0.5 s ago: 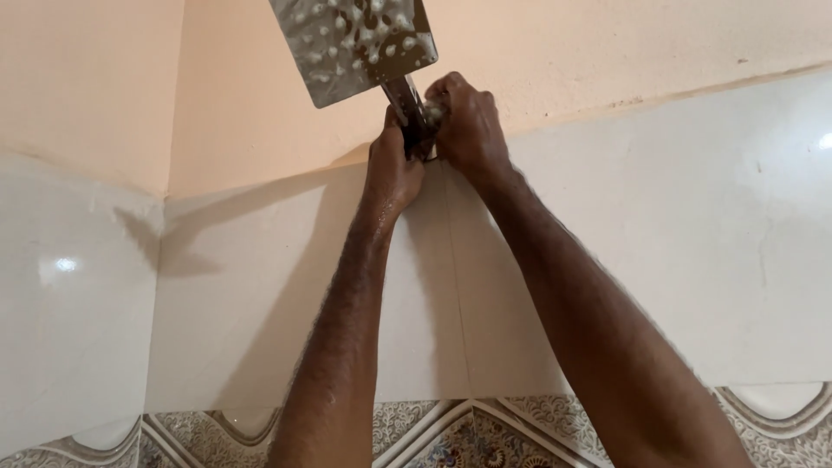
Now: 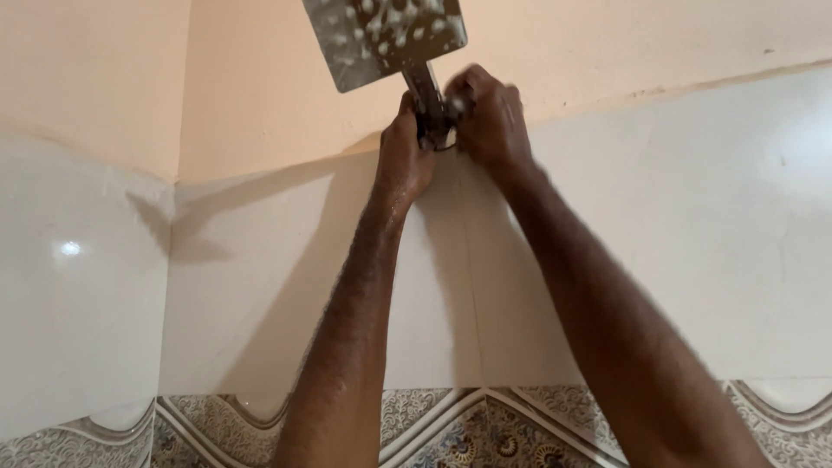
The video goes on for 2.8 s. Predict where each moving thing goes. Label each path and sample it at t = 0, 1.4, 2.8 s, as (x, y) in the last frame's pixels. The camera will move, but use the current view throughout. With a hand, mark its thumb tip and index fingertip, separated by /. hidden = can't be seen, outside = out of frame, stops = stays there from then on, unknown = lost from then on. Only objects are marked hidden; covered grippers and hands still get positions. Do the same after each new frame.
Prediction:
soapy grey scrubber: (456, 107) (391, 128) hidden
left hand: (427, 132)/(429, 98) (385, 135)/(382, 112) (417, 102)/(420, 96)
right hand: (454, 95)/(452, 92) (450, 127)/(441, 119) (447, 107)/(434, 113)

